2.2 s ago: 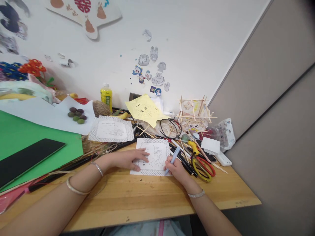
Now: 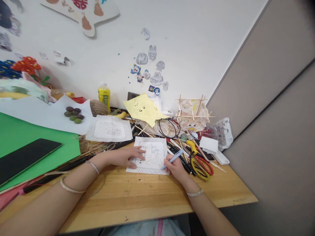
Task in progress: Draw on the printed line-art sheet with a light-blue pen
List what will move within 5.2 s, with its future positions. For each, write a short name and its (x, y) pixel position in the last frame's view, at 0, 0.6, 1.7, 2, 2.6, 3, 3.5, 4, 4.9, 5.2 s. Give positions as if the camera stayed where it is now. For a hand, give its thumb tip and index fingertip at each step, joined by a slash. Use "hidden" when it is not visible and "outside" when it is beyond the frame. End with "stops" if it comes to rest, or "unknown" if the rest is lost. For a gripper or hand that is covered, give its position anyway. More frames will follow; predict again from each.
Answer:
light-blue pen: (172, 160) (172, 159) (172, 160) (172, 160) (173, 160) (173, 160) (172, 160) (173, 160) (175, 158) (182, 155)
right hand: (164, 160)/(166, 167) (165, 161)/(166, 168) (164, 160)/(166, 168) (164, 161)/(165, 168) (164, 160)/(167, 166) (165, 160)/(167, 167) (165, 163)/(166, 168) (165, 159)/(168, 166) (167, 158)/(170, 164) (174, 151)/(172, 156)

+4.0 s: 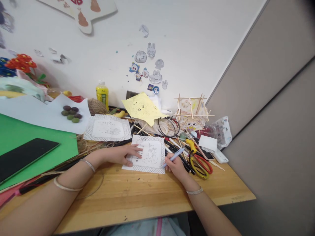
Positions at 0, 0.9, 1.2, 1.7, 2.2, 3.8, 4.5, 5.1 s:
light-blue pen: (172, 159) (174, 157) (181, 153) (179, 155) (178, 152) (187, 151) (182, 146) (177, 149)
white line-art sheet with hatched border: (146, 153) (146, 153) (146, 153) (147, 155) (148, 162) (174, 167) (161, 142) (156, 149)
left hand: (131, 167)/(142, 158) (131, 166)/(141, 159) (131, 166)/(141, 159) (132, 150)/(140, 145) (135, 146)/(147, 133) (153, 167)/(154, 186) (137, 134)/(139, 137) (143, 147)/(139, 148)
right hand: (165, 158)/(167, 165) (167, 157)/(169, 163) (173, 150)/(172, 155) (172, 148)/(170, 147) (173, 146)/(171, 145) (174, 146)/(178, 145) (173, 143)/(174, 138) (171, 148)/(171, 143)

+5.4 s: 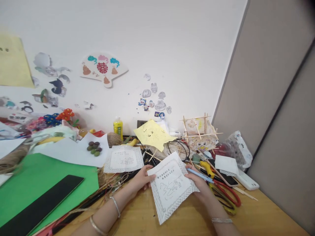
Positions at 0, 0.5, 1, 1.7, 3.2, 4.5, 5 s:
light-blue pen: (199, 174) (204, 180) (182, 191) (179, 188) (176, 206) (176, 202) (176, 203)
white line-art sheet with hatched border: (170, 186) (173, 193) (170, 194) (173, 192) (178, 192) stops
left hand: (157, 176)/(153, 168) (156, 186)/(160, 180) (157, 185)/(157, 182) (157, 202)/(168, 188) (161, 219)/(171, 194) (159, 215)/(171, 196) (159, 215)/(171, 195)
right hand: (186, 176)/(187, 170) (194, 169)/(187, 166) (169, 194)/(170, 199) (167, 188)/(169, 197) (164, 208)/(171, 220) (163, 205)/(170, 217) (165, 206)/(171, 216)

